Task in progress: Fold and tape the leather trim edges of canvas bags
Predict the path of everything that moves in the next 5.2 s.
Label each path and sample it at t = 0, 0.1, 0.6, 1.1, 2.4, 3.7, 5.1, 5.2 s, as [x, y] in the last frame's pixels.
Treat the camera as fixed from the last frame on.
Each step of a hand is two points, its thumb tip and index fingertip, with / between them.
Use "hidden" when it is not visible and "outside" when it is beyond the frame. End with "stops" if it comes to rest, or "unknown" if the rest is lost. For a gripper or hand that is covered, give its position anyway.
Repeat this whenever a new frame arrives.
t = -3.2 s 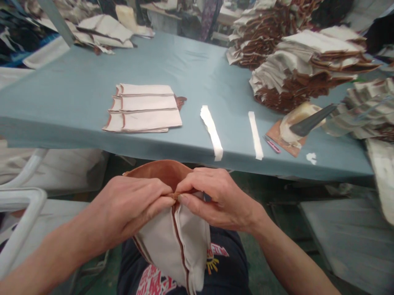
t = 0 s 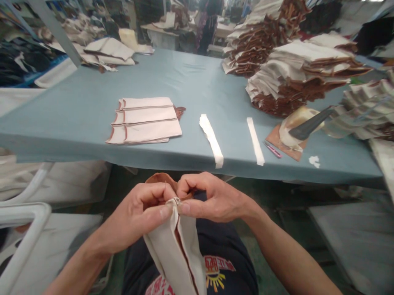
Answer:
cream canvas bag with brown leather trim: [174, 239] [175, 240] [176, 241] [182, 244] [184, 241] [176, 209] [187, 181] [192, 180]
left hand: [178, 210]/[166, 220] [180, 212]/[165, 219] [182, 206]/[167, 218] [186, 214]/[168, 219] [186, 197]/[173, 215] [180, 197]/[176, 203] unknown
right hand: [168, 224]/[187, 207] [168, 223]/[187, 208] [174, 215]/[188, 208] [181, 210]/[192, 208] [185, 202]/[195, 203] [181, 197]/[180, 204] [199, 190]/[208, 201] [203, 183]/[209, 194]

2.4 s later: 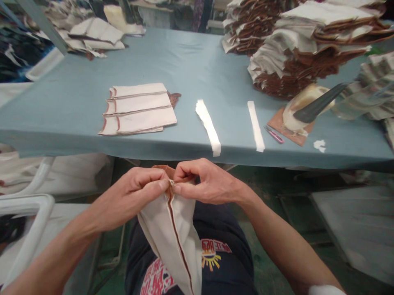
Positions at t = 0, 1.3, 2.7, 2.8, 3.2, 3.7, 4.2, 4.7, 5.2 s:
cream canvas bag with brown leather trim: [171, 228] [167, 197] [182, 170] [187, 169] [203, 171] [209, 167] [207, 169] [204, 175] [196, 176]
left hand: [173, 185]/[161, 204] [171, 185]/[169, 192] unknown
right hand: [173, 190]/[184, 191] [173, 185]/[172, 193] [194, 178]/[203, 189] [198, 171]/[205, 182] [221, 148]/[221, 139] [220, 157]/[217, 147] [225, 142]/[223, 149] [218, 127]/[218, 134] [219, 123]/[219, 134]

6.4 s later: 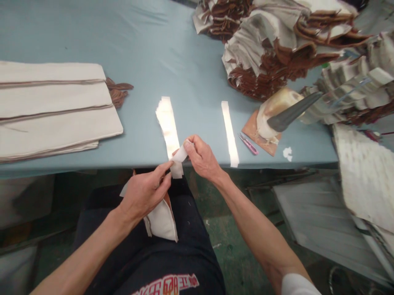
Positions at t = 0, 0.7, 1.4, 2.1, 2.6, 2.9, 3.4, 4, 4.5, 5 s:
cream canvas bag with brown leather trim: [159, 216] [152, 223] [160, 205] [168, 193] [155, 213] [130, 238] outside outside outside outside
white tape strip: [172, 139] [173, 124] [176, 96] [188, 40] [149, 29] [21, 134] [108, 259] outside [109, 292] [113, 281]
left hand: [167, 176]/[171, 164] [172, 164]/[172, 157] [171, 160]/[172, 149] [166, 165]/[172, 153] [163, 168]/[169, 167] [156, 201]/[170, 175] [99, 237]/[135, 219] outside outside outside
right hand: [182, 142]/[184, 149] [176, 78]/[183, 90] [174, 49]/[180, 58] outside/[190, 2] outside unknown

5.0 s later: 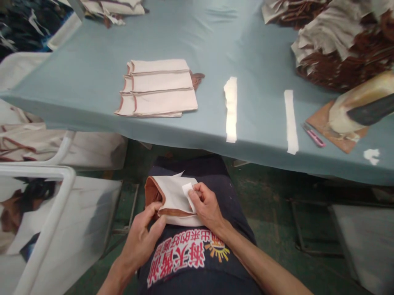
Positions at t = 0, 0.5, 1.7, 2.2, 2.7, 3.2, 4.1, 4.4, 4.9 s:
cream canvas bag with brown leather trim: [172, 201] [176, 193] [187, 208] [194, 201] [195, 201] [186, 186] [186, 200] [185, 198] [181, 200]
white tape strip: [189, 194] [204, 206] [199, 205] [207, 211] [209, 214] [207, 212] [201, 248] [191, 253] [189, 253]
left hand: [168, 212]/[168, 215] [175, 187]/[183, 194] [185, 184]/[185, 199] [187, 192]/[194, 199] [186, 192]/[197, 200] [192, 186]/[197, 197] [173, 189]/[184, 196] [174, 200]/[188, 207] [170, 197]/[180, 198]
right hand: [188, 191]/[191, 198] [200, 199]/[208, 211] [185, 187]/[199, 197] [190, 189]/[201, 194] [191, 189]/[202, 193] [198, 181]/[206, 191] [193, 188]/[194, 196] [186, 204]/[192, 204] [187, 203]/[191, 204]

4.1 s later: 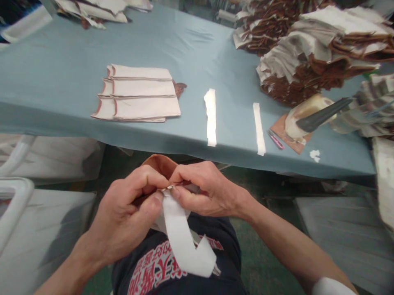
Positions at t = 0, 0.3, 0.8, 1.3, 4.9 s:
white tape strip: [183, 244] [174, 252] [173, 253] [176, 257] hidden
left hand: [156, 191]/[167, 197] [157, 203]/[171, 208] [153, 201]/[163, 201] [164, 206]/[154, 219] [65, 109]/[65, 106]
right hand: [175, 188]/[177, 196] [169, 205]/[175, 205] [170, 205]/[174, 205] [182, 205]/[177, 211] unknown

